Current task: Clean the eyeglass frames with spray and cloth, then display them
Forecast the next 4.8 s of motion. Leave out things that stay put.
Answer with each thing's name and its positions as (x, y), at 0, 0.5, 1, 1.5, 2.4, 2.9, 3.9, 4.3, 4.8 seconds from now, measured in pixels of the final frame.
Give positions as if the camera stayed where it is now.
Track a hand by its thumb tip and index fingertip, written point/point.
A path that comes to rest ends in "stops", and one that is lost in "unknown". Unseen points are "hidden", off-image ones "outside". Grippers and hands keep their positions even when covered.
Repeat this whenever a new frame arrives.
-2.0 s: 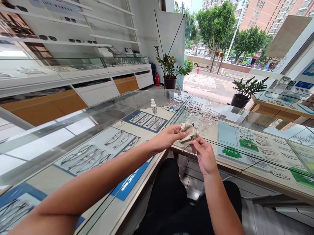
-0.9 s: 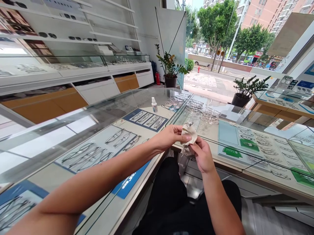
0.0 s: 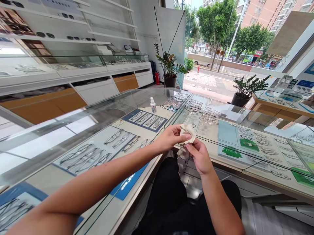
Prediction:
beige cleaning cloth: (187, 134) (170, 123) (138, 120) (140, 124) stops
dark round wire eyeglasses: (185, 144) (198, 138) (200, 138) (185, 143) (200, 102) (176, 73) (173, 74) (173, 73) (175, 72)
left hand: (194, 137)/(190, 136) (172, 109)/(170, 115) (145, 103)/(140, 101) (188, 154)/(196, 129) (196, 105)/(185, 84) (165, 79)/(157, 63) (165, 78)/(158, 66) (166, 79)/(159, 64) (168, 77)/(157, 67)
right hand: (187, 141)/(186, 145) (200, 138)/(198, 142) (203, 139)/(201, 142) (193, 149)/(192, 153) (209, 123)/(219, 102) (190, 87)/(195, 70) (185, 84)/(187, 70) (184, 85)/(186, 72) (187, 82)/(187, 69)

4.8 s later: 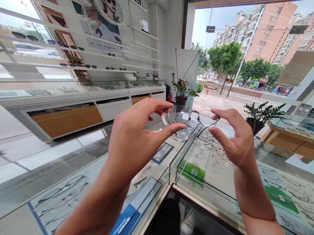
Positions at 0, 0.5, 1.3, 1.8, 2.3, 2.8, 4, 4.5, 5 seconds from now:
dark round wire eyeglasses: (194, 116) (195, 116) (199, 121) (198, 118) (198, 117) (197, 116) (200, 113) (202, 117) (203, 116)
left hand: (186, 123)/(173, 110) (190, 125)/(176, 112) (190, 127)/(181, 114) (190, 125)/(180, 110) (190, 122)/(180, 108) (194, 123)/(182, 106) (191, 121)/(177, 99) (193, 122)/(181, 102) (194, 123)/(181, 103)
right hand: (208, 128)/(208, 112) (210, 127)/(208, 111) (213, 131)/(217, 115) (213, 129)/(216, 112) (213, 128)/(215, 110) (209, 133)/(217, 112) (229, 114)/(222, 112) (228, 116)/(227, 110) (224, 116)/(219, 113)

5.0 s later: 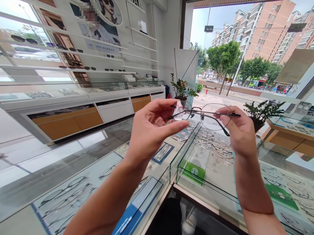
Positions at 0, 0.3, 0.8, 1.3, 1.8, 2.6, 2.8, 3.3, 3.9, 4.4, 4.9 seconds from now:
dark round wire eyeglasses: (201, 116) (207, 121) (208, 124) (207, 117) (207, 112) (193, 122) (192, 123) hidden hidden hidden hidden
left hand: (192, 122)/(180, 103) (195, 125)/(192, 113) (197, 131)/(198, 129) (195, 124)/(198, 133) (198, 147)/(197, 147) (195, 156)/(191, 154) (196, 153)/(191, 153) (197, 147)/(189, 151) (197, 139)/(187, 147) (198, 146)/(192, 151) (197, 148)/(195, 151)
right hand: (222, 115)/(217, 112) (203, 127)/(202, 117) (204, 131)/(199, 121) (204, 130)/(201, 122) (207, 117)/(208, 118) unknown

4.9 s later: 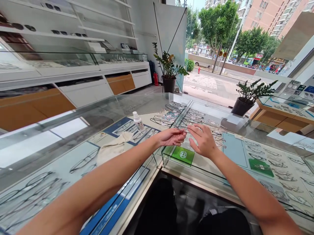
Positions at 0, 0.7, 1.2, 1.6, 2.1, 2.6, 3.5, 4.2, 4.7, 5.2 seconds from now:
thin metal eyeglasses: hidden hidden (190, 129) (192, 129) (204, 137) (198, 134) (192, 133) (215, 110) (217, 108) (218, 113)
small white spray bottle: (138, 122) (138, 122) (138, 122) (138, 122) (138, 122) (138, 122) (138, 122) (138, 122) (138, 122) (149, 116)
left hand: (184, 132)/(182, 135) (185, 132)/(181, 137) (187, 133)/(185, 137) (191, 137)/(187, 138) (184, 126)/(180, 129) (184, 130)/(181, 131) (189, 131)/(184, 130) (177, 115)/(174, 116) (126, 108)/(117, 114) (156, 119)/(150, 115)
right hand: (190, 138)/(185, 129) (189, 139)/(182, 130) (194, 129)/(192, 134) (191, 131)/(191, 133) (201, 129)/(204, 132) (201, 126)/(201, 130) (198, 129)/(198, 132) (220, 115)/(218, 118) (221, 114)/(218, 115) (220, 117)/(217, 118)

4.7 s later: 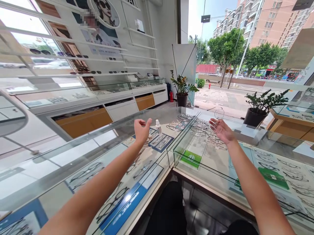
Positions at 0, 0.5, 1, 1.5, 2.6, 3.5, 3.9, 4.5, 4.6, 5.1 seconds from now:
beige cleaning cloth: (140, 147) (140, 147) (140, 147) (140, 147) (140, 147) (140, 147) (142, 153) (161, 134) (171, 130) (207, 129)
thin metal eyeglasses: (217, 116) (218, 119) (214, 122) (205, 135) (208, 128) (209, 124) (209, 125) (210, 123) (211, 122) (215, 120)
small white spray bottle: (158, 127) (165, 123) (192, 130) (194, 136) (176, 119) (160, 120) stops
left hand: (150, 118)/(144, 123) (170, 126)/(165, 124) (189, 118)/(192, 132) (196, 129)/(194, 140) (179, 118)/(178, 121) (153, 111)/(150, 107) (144, 144)/(142, 142) (162, 128)/(156, 129) (171, 125)/(165, 126) (203, 119)/(197, 121)
right hand: (220, 120)/(219, 122) (219, 123)/(218, 124) (215, 126)/(214, 127) (201, 132)/(202, 135) (206, 128)/(206, 131) (207, 127)/(207, 130) (207, 126)/(208, 130) (209, 125)/(210, 128) (211, 125)/(211, 127) (216, 121)/(215, 123)

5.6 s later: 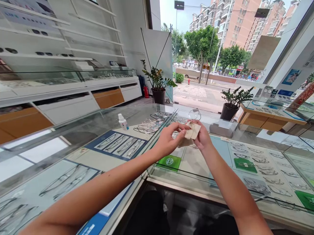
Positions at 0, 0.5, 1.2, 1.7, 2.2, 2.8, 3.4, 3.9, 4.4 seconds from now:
beige cleaning cloth: (192, 131) (189, 137) (187, 137) (186, 137) (186, 135) (185, 137) (184, 136) (181, 133) (185, 136)
thin metal eyeglasses: (194, 119) (192, 120) (190, 120) (190, 120) (191, 120) (190, 121) (191, 122) (188, 122) (188, 122)
left hand: (187, 130)/(185, 132) (192, 132)/(191, 137) (192, 136)/(191, 134) (190, 135)/(191, 134) (191, 136)/(190, 136) (192, 137)/(189, 137) (190, 127)/(188, 133) (190, 127)/(188, 127) (189, 127)/(186, 135)
right hand: (192, 121)/(192, 123) (190, 121)/(190, 125) (192, 122)/(191, 125) (191, 122)/(190, 125) (191, 121)/(191, 125) (189, 123)/(187, 126) (188, 124)/(188, 126) (187, 124)/(187, 128) (188, 124)/(190, 127)

